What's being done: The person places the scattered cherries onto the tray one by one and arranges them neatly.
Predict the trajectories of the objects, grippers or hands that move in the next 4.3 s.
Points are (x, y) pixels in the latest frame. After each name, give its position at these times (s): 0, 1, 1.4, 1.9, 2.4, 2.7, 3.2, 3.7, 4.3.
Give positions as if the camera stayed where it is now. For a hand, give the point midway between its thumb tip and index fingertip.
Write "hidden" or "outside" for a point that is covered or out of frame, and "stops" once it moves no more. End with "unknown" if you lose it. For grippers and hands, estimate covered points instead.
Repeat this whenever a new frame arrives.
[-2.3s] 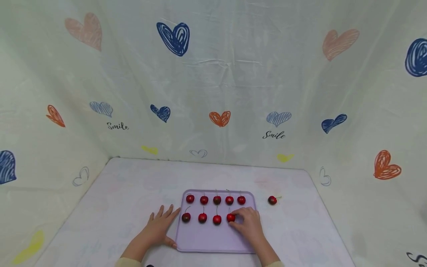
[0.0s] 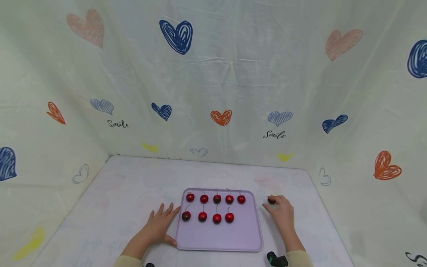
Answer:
dark red cherry: (272, 200) (272, 199) (271, 198) (259, 200) (249, 210) (244, 217) stops
right hand: (265, 203) (271, 202) (269, 200) (257, 202) (247, 213) (242, 220) (240, 225) stops

